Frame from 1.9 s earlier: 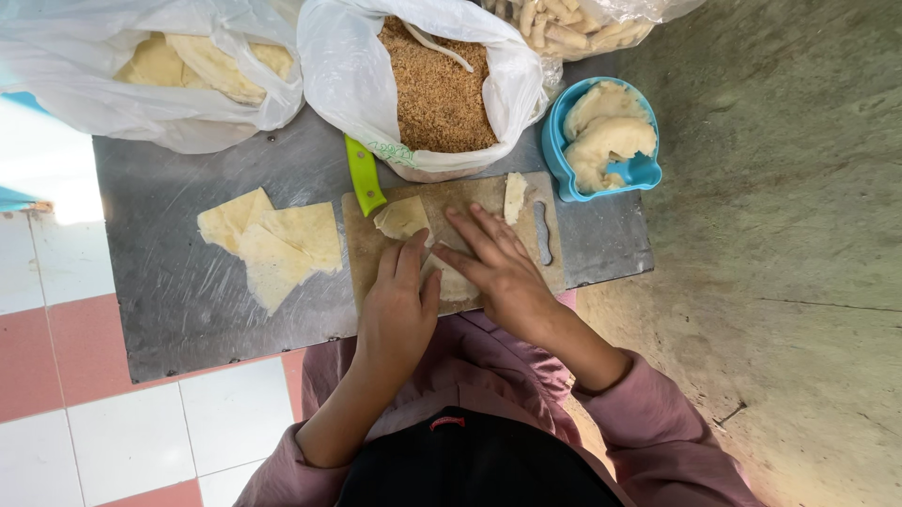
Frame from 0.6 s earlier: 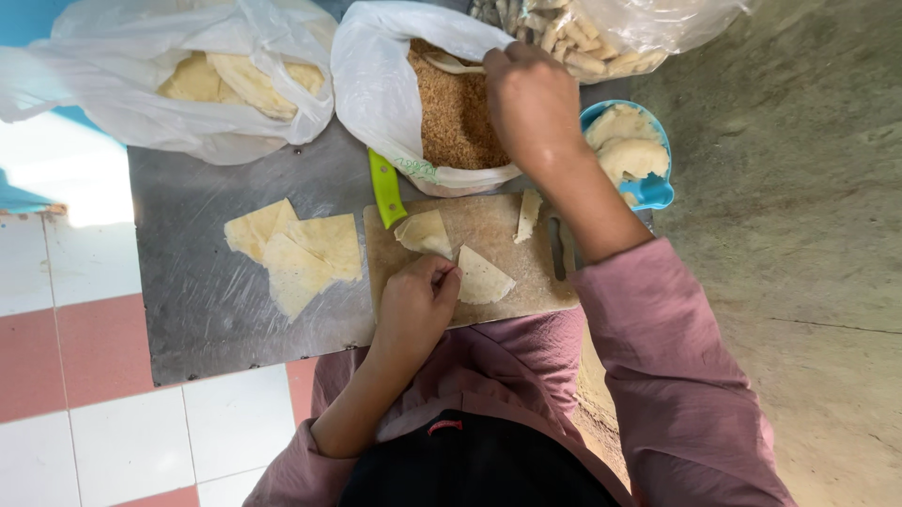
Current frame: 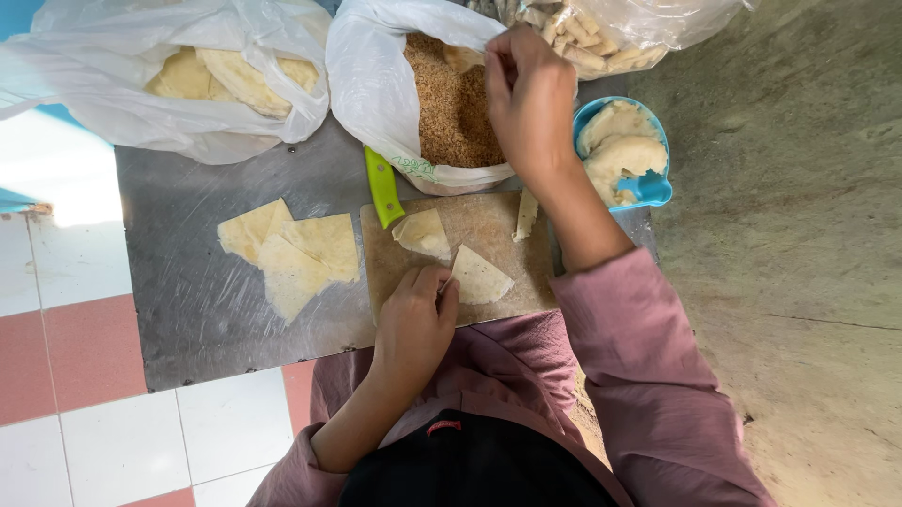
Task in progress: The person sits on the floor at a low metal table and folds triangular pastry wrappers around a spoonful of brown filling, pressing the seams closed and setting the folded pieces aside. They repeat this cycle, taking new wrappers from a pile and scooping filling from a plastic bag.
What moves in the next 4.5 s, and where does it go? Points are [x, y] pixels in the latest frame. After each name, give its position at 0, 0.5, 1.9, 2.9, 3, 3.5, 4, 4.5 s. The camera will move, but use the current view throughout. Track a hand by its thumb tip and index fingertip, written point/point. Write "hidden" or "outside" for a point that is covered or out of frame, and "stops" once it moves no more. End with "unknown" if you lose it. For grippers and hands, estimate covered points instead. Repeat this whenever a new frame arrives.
white plastic spoon: [471, 58] [499, 131] [508, 139] [489, 283] [488, 289] [512, 249] [454, 109] [454, 109]
right hand: [491, 53]/[494, 50] [533, 122]/[526, 116] [557, 131]/[550, 130] [537, 310]/[528, 305] [530, 328]/[524, 318] [569, 264]/[565, 255] [500, 173]/[506, 154] [497, 285]/[502, 280]

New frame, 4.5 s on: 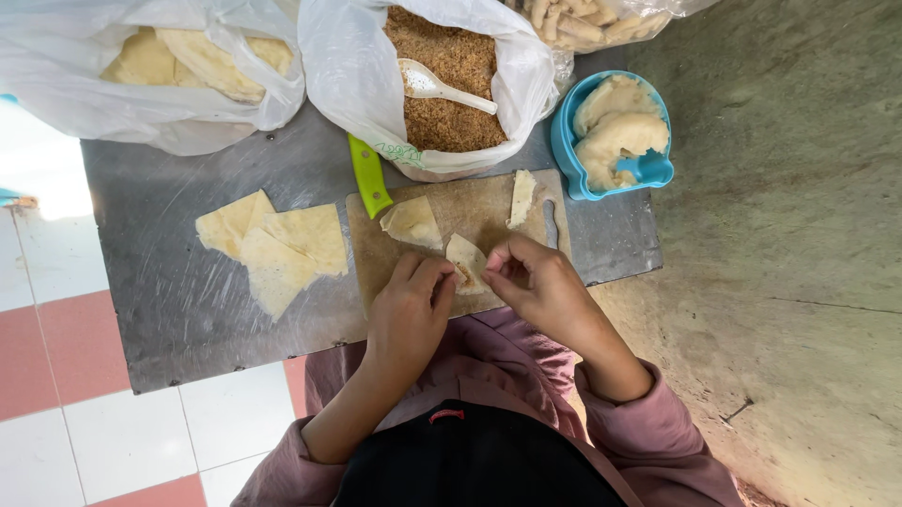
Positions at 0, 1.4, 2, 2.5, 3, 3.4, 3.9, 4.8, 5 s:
triangular pastry wrapper: [468, 265] [461, 253] [461, 255] [459, 252] [461, 246] [469, 253] [510, 216] [615, 121] hidden
left hand: [452, 278]/[447, 269] [458, 280]/[450, 272] [458, 286]/[454, 271] [454, 262]/[444, 258] [459, 273]/[464, 251] [460, 266]/[457, 243] [444, 284]/[446, 243] [387, 230]/[375, 194] [399, 230]/[390, 200]
right hand: [491, 274]/[496, 269] [473, 283]/[472, 270] [471, 286]/[468, 267] [471, 263]/[473, 252] [471, 273]/[468, 248] [467, 272]/[470, 248] [480, 275]/[463, 233] [596, 81]/[609, 58] unknown

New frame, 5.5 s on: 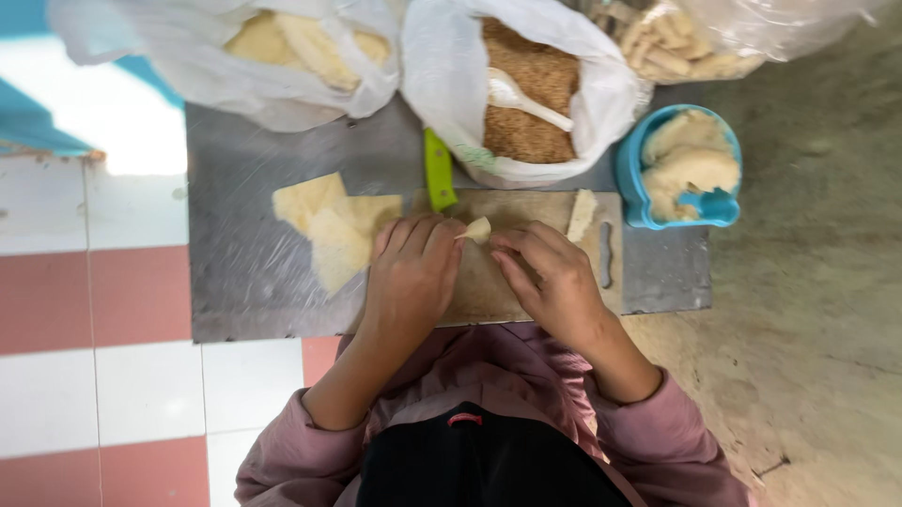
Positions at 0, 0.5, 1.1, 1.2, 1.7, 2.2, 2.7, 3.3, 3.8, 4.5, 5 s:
triangular pastry wrapper: [475, 230] [285, 282] [281, 257] stops
thin pale pastry wrapper: hidden [327, 245] [484, 272] [503, 263] [540, 247] [533, 279] [534, 285] [527, 289] [507, 252] [488, 245] [509, 262]
left hand: [453, 245]/[450, 232] [273, 270]/[287, 265] [484, 269]/[491, 248] [493, 264]/[498, 243] [515, 263]/[524, 257] [527, 284]/[527, 268] [515, 296]/[517, 263] [511, 288]/[516, 270] [508, 273]/[495, 264] [460, 270]/[462, 261] [507, 285]/[504, 272]
right hand: [504, 255]/[505, 237] [339, 232]/[343, 219] [533, 223]/[535, 194] [543, 250]/[544, 219] [572, 271]/[586, 246] [552, 279]/[552, 259] [553, 282]/[552, 261] [557, 294]/[567, 280] [529, 296]/[530, 282] [494, 265]/[499, 262] [523, 307]/[529, 289]

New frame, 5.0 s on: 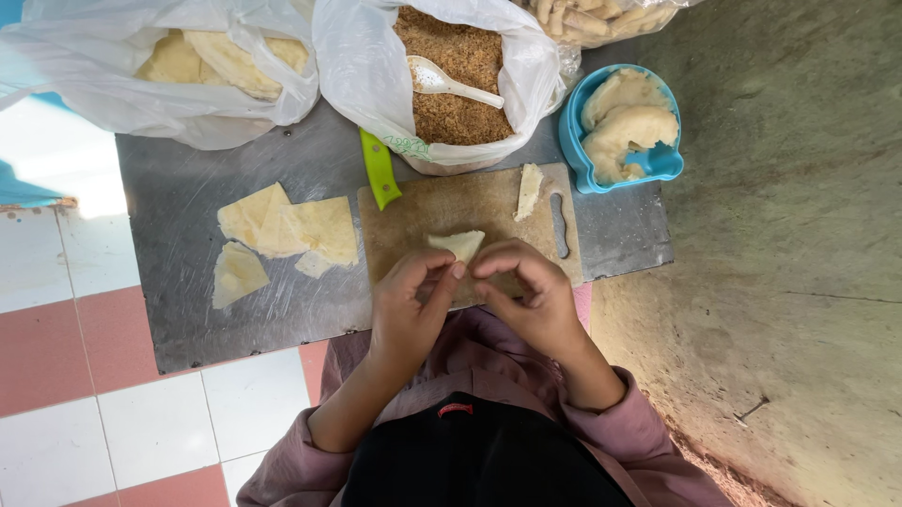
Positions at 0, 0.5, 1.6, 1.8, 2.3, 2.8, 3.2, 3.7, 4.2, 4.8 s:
thin pale pastry wrapper: [458, 246] [478, 260] [478, 247] [477, 239] [538, 200] [465, 256] [464, 263] [457, 263] [483, 265] [489, 233]
thin pale pastry wrapper: hidden hidden hidden [428, 252] [304, 270] [311, 274] hidden hidden hidden [438, 297]
left hand: [459, 269]/[455, 257] [470, 287]/[470, 268] [436, 272]/[442, 266] [398, 272]/[406, 267] [254, 275]/[270, 260] [314, 258]/[310, 247] [453, 243]/[453, 221] [434, 255]/[422, 247] [465, 288]/[454, 277] [425, 267]/[430, 242]
right hand: [480, 288]/[482, 269] [486, 275]/[489, 265] [526, 242]/[525, 238] [535, 236]/[531, 236] [556, 216]/[561, 216] [504, 256]/[495, 243] [487, 247]/[495, 241] [478, 237]/[480, 224] [502, 256]/[500, 245] [473, 274]/[456, 255]

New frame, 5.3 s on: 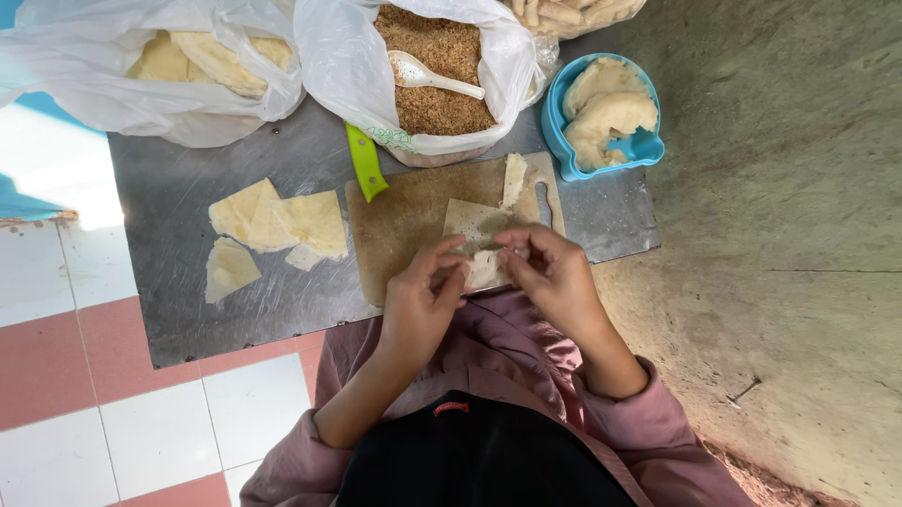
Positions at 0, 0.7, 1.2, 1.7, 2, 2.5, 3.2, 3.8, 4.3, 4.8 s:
white plastic spoon: [430, 77] [430, 77] [430, 77] [430, 77] [430, 77] [430, 77] [430, 77] [430, 77] [433, 79] [488, 91]
thin pale pastry wrapper: [475, 223] [473, 229] [445, 252] [445, 252] [445, 252] [445, 252] [438, 258] [444, 252] stops
left hand: [464, 268]/[460, 236] [449, 247]/[441, 240] [409, 261]/[400, 232] [412, 264]/[398, 250] [412, 264]/[406, 259] [412, 262]/[400, 260] [416, 257]/[403, 248] [413, 259]/[402, 257] [416, 257]/[405, 257] [420, 257]/[413, 254]
right hand: [502, 256]/[498, 238] [489, 269]/[484, 260] [495, 247]/[494, 236] [611, 183]/[612, 151] [598, 187]/[594, 167] [594, 187]/[589, 173] [478, 254]/[431, 223] [477, 225]/[448, 197] [475, 92]/[477, 84] [513, 83]/[508, 79]

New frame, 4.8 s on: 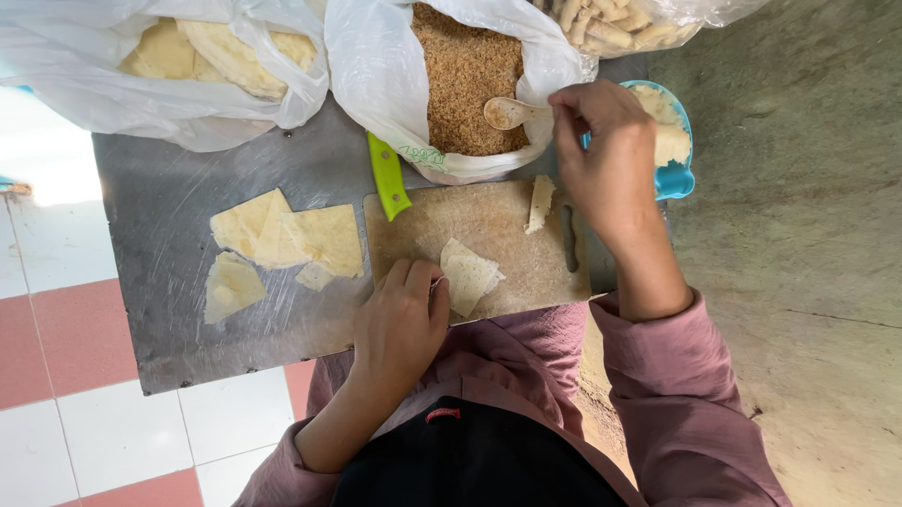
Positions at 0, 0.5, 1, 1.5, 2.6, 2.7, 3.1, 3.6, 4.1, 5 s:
white plastic spoon: [528, 113] [534, 116] [496, 280] [481, 289] [485, 108] stops
thin pale pastry wrapper: [469, 276] [469, 276] [464, 276] [467, 278] [462, 275] [460, 274] [458, 278] [458, 265] [456, 269] [455, 257]
left hand: [442, 283]/[436, 279] [437, 287]/[435, 276] [434, 292]/[430, 283] [440, 292]/[437, 278] [449, 290]/[442, 279] [451, 289]/[441, 276] [451, 289]/[439, 263] [452, 295]/[456, 280] [447, 312]/[450, 283] [450, 295]/[450, 283]
right hand: [559, 108]/[554, 104] [594, 107]/[589, 105] [552, 288]/[544, 282] [509, 335]/[511, 326] [483, 277]/[489, 261] [479, 280]/[486, 262] [477, 283]/[483, 258] [470, 282]/[480, 266] [486, 310]/[469, 290] [468, 286]/[472, 277]

